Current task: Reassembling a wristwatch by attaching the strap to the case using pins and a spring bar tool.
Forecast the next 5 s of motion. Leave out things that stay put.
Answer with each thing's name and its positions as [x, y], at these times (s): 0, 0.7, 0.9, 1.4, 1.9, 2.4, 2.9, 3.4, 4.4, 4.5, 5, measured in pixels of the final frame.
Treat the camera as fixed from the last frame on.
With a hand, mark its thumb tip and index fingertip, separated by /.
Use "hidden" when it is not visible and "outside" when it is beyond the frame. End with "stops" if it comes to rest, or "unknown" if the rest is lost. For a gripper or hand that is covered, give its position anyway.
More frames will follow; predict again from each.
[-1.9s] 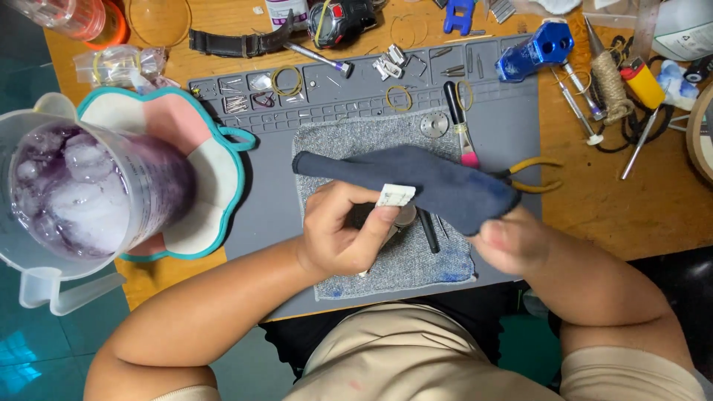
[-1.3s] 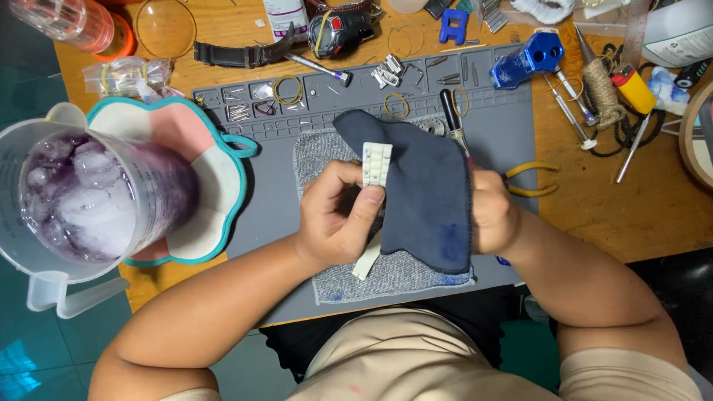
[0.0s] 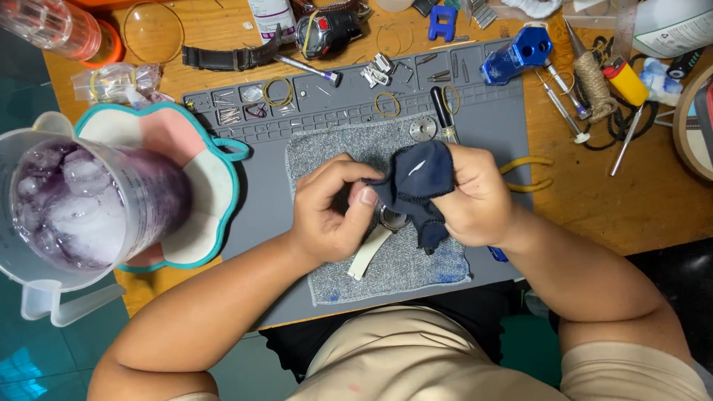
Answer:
navy blue cloth: [419, 187] [420, 191] [422, 199] [404, 216] [395, 196] [398, 188] [448, 226] [624, 155] [606, 141] stops
white strap half with holes: [416, 169] [412, 170] [403, 183] [378, 177] [384, 179] [390, 181] [397, 183] [356, 189] [460, 108] [466, 104] [458, 92]
silver watch case with white strap: [391, 217] [391, 217] [391, 217] [391, 217] [391, 217] [391, 217] [391, 217] [391, 217] [392, 214] [393, 215] [381, 170]
left hand: [370, 187]/[381, 180] [362, 204]/[363, 170] [375, 204]/[381, 163] [387, 188]/[394, 160] [369, 159]/[379, 146] [350, 141]/[365, 132] [378, 171]/[391, 174] [336, 136]/[349, 150] [405, 223]/[378, 206] [402, 225]/[382, 208] [376, 160]/[383, 171]
right hand: [408, 161]/[413, 191] [416, 183]/[409, 172] [405, 174]/[393, 178] [395, 185]/[391, 205] [406, 166]/[429, 201] [417, 172]/[447, 208] [472, 235]/[494, 273] [638, 187]/[650, 180] [453, 122]/[450, 108] [458, 119]/[455, 106] [450, 114]/[463, 81]

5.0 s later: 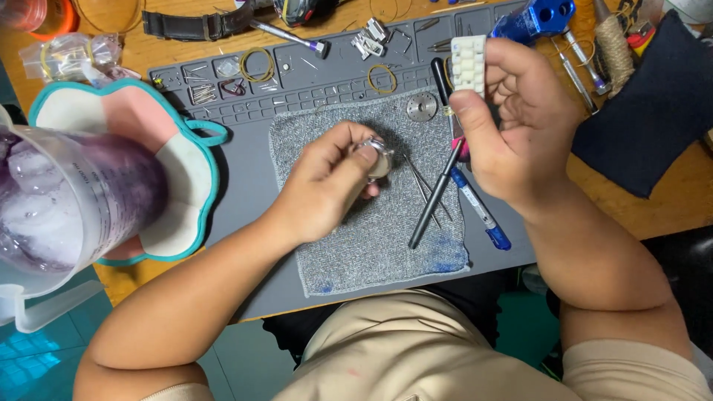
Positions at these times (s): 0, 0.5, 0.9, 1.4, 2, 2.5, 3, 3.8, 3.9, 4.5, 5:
white strap half with holes: [468, 67] [392, 148] [382, 161] [387, 162] [390, 156] [390, 156] [388, 150] [422, 129] [423, 133] [409, 126] [422, 132]
silver watch case with white strap: [377, 159] [354, 170] [352, 190] [348, 165] [353, 163] [353, 164] [348, 159] [365, 145] [365, 143] [371, 147] [355, 154]
metal tweezers: [423, 185] [434, 162] [444, 141] [457, 111] [437, 67] [439, 66] [434, 64] [494, 89] [488, 101] [465, 110] [473, 91]
small spring bar pin: hidden hidden hidden hidden hidden hidden [379, 51] [392, 107] [393, 121] [377, 129] [391, 117]
left hand: [371, 147]/[379, 159] [384, 158]/[394, 161] [377, 158]/[375, 179] [382, 161]/[377, 179] [382, 159]/[373, 176] [381, 159]/[374, 176] [383, 157]/[371, 165] [371, 154]/[384, 120] [375, 150]/[381, 117] [382, 156]/[388, 124] [389, 157]/[376, 140]
right hand: [457, 93]/[474, 53] [391, 178]/[408, 142] [410, 176]/[407, 149] [418, 108]/[422, 97] [405, 53]/[413, 38] [404, 51]/[412, 38] [401, 52]/[406, 45] [446, 89]/[451, 85] [439, 97]/[447, 95] [418, 108]/[426, 104] [435, 91]/[438, 90]

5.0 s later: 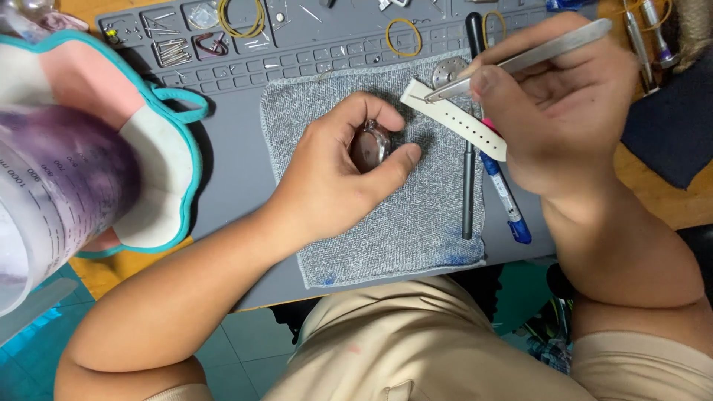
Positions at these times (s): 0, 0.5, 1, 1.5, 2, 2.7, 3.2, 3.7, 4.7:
white strap half with holes: [457, 120] [473, 143] [374, 193] [373, 192] [375, 189] [385, 196] [362, 211] [360, 231] [372, 200]
silver watch case with white strap: [371, 146] [385, 149] [355, 133] [355, 129] [357, 129] [363, 142] [358, 154] [371, 174] [352, 146]
metal tweezers: [519, 62] [543, 98] [572, 88] [561, 95] [556, 99] [539, 106] [480, 171] [479, 180] [450, 180]
small spring bar pin: [419, 98] [420, 120] [429, 116] [425, 127] [425, 127] hidden hidden hidden hidden
left hand: [413, 151]/[397, 128] [423, 144]/[424, 133] [397, 133]/[410, 123] [391, 125]/[400, 129] [394, 124]/[401, 125] [406, 133]/[409, 135] [407, 162]/[405, 166] [417, 192]/[398, 198] [401, 143]/[401, 138]
right hand: [480, 67]/[484, 65] [491, 89]/[489, 82] [506, 85]/[504, 81] [504, 97]/[509, 95] [501, 98]/[503, 98] [491, 106]/[493, 100] [430, 192]/[412, 131] [426, 202]/[409, 165] [426, 163]/[433, 130]

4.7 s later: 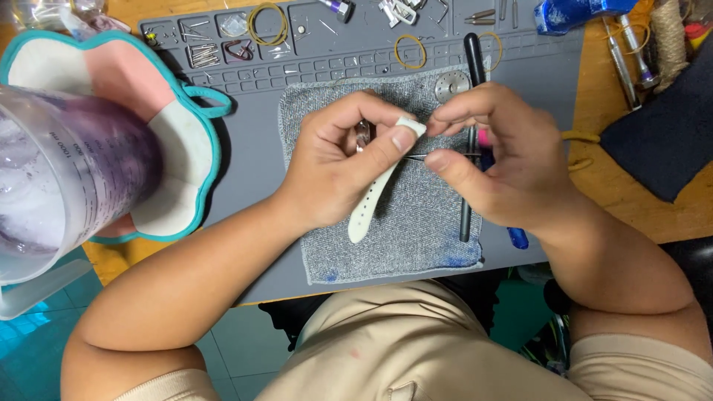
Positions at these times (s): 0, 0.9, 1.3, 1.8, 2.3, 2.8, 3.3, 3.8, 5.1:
white strap half with holes: [379, 184] [482, 164] [488, 165] [500, 153] [474, 187] [455, 125] [454, 128] [461, 135] [466, 142]
silver watch case with white strap: [363, 135] [415, 136] [418, 126] [466, 72] [431, 110] [402, 108] [404, 126] [410, 138] [402, 135]
left hand: [407, 133]/[407, 129] [412, 153]/[428, 100] [411, 142]/[414, 105] [401, 139]/[419, 137] [410, 138]/[409, 149] [390, 125]/[401, 122] [394, 139]/[394, 111] [412, 158]/[410, 123] [412, 149]/[397, 135]
right hand: [428, 156]/[435, 125] [457, 113]/[460, 113] [452, 118]/[457, 114] [477, 99]/[475, 92] [445, 143]/[445, 128] [446, 133]/[457, 102] [453, 132]/[466, 130] [456, 139]/[470, 137] [433, 136]/[447, 134]

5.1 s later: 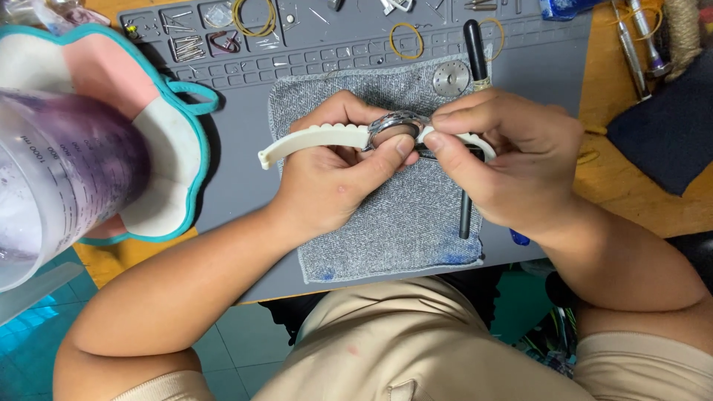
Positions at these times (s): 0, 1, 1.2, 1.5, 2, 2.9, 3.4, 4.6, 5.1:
silver watch case with white strap: [394, 133] [397, 131] [396, 130] [394, 129] [393, 127] [391, 126] [390, 126] [389, 124] [385, 121]
left hand: [406, 146]/[390, 132] [402, 147]/[377, 126] [402, 147]/[374, 125] [401, 147]/[372, 124] [399, 145]/[371, 124] [398, 143]/[370, 118] [398, 143]/[368, 119] [395, 142]/[369, 118] [410, 139]/[406, 149]

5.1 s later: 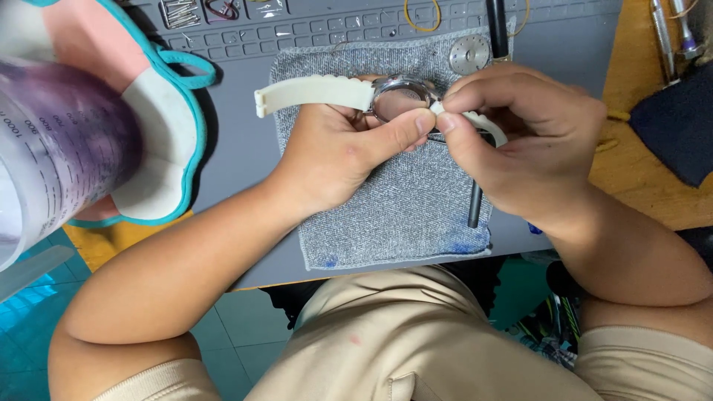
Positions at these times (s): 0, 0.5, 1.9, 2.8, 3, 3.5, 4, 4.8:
white strap half with holes: [477, 119] [475, 122] [473, 81] [454, 81] [445, 101] [444, 104] [440, 105] [438, 101]
silver watch case with white strap: [400, 101] [398, 101] [351, 71] [366, 81] [378, 96] stops
black spring bar tool: [476, 203] [476, 203] [480, 170] [616, 160] [546, 184] [535, 181] [533, 180] [520, 181]
left hand: [427, 122]/[421, 132] [427, 121]/[417, 143] [391, 70]/[384, 112] [399, 81]/[399, 79] [415, 101]/[389, 143] [417, 105]/[393, 149] [419, 105]/[396, 149] [417, 105]/[400, 142]
right hand: [442, 109]/[451, 112] [441, 108]/[447, 107] [469, 131]/[499, 143] [594, 168]/[522, 136] [475, 145]/[470, 125] [455, 147]/[461, 120] [455, 146]/[462, 116] [451, 149]/[450, 125]

